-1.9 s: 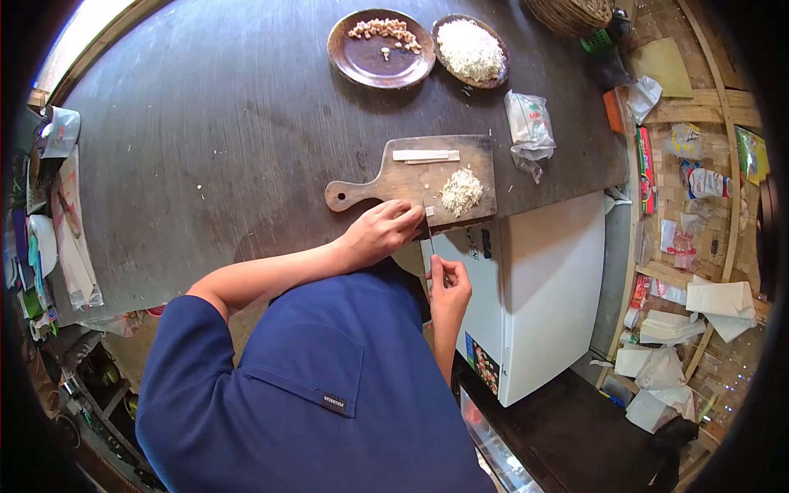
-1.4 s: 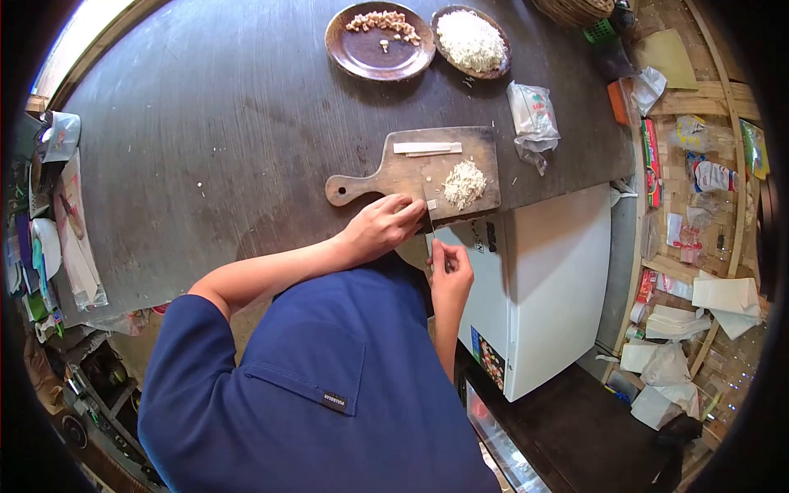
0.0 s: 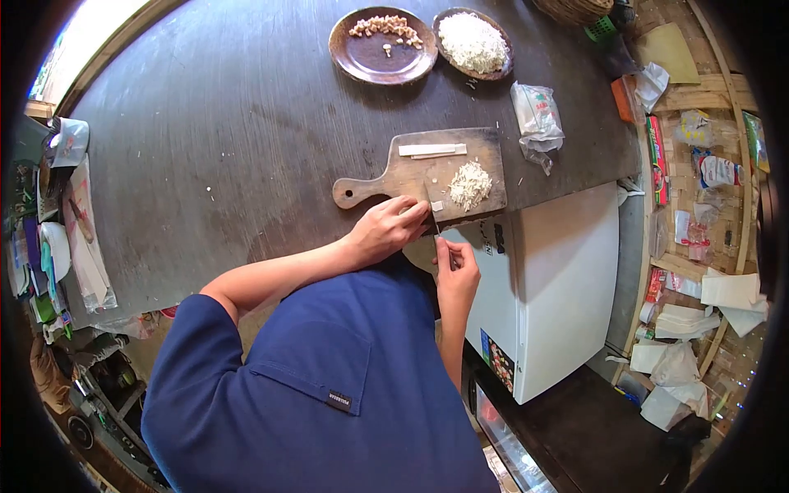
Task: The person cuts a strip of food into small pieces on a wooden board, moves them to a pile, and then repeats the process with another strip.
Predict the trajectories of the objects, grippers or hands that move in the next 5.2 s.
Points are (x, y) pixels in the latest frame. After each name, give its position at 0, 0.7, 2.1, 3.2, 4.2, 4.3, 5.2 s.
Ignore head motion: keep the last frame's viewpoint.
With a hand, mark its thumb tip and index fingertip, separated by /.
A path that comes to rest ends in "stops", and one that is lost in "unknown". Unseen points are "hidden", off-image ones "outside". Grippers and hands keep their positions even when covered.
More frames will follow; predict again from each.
small kitchen knife: (436, 227) (439, 241) (434, 228) (433, 233) (432, 243) (432, 245) (460, 218)
small bunch of pale food pieces: (438, 206) (438, 206) (438, 206) (438, 206) (438, 206) (438, 206) (461, 194)
left hand: (419, 229)/(426, 212) (419, 229)/(424, 216) (416, 232)/(421, 215) (412, 232)/(418, 215) (413, 230)/(415, 217) (413, 231)/(416, 221) (391, 205)/(392, 185)
right hand: (441, 240)/(442, 247) (442, 255)/(442, 263) (438, 241)/(439, 247) (437, 249)/(438, 256) (436, 255)/(438, 263) (437, 258)/(438, 266) (459, 232)/(455, 247)

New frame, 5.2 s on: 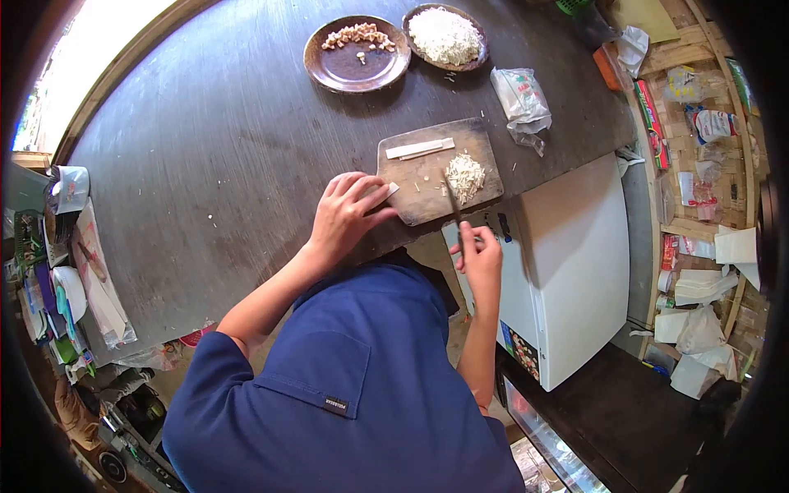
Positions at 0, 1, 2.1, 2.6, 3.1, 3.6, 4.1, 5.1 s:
small kitchen knife: (457, 212) (460, 226) (446, 227) (444, 221) (444, 222) (442, 222) (442, 225) (436, 208)
pale food strip: (390, 190) (436, 185) (426, 199) stops
left hand: (386, 209)/(384, 188) (421, 195)/(429, 184) (414, 218)/(436, 200) (412, 223)/(434, 200) (412, 222)/(434, 199) (412, 222)/(433, 198) (411, 223)/(432, 199) (416, 228)/(431, 200)
right hand: (458, 226)/(457, 241) (467, 241)/(463, 250) (443, 270)/(449, 235) (441, 261)/(448, 228) (440, 262)/(447, 231) (438, 260)/(444, 229) (439, 263)/(445, 233) (431, 247)/(440, 217)

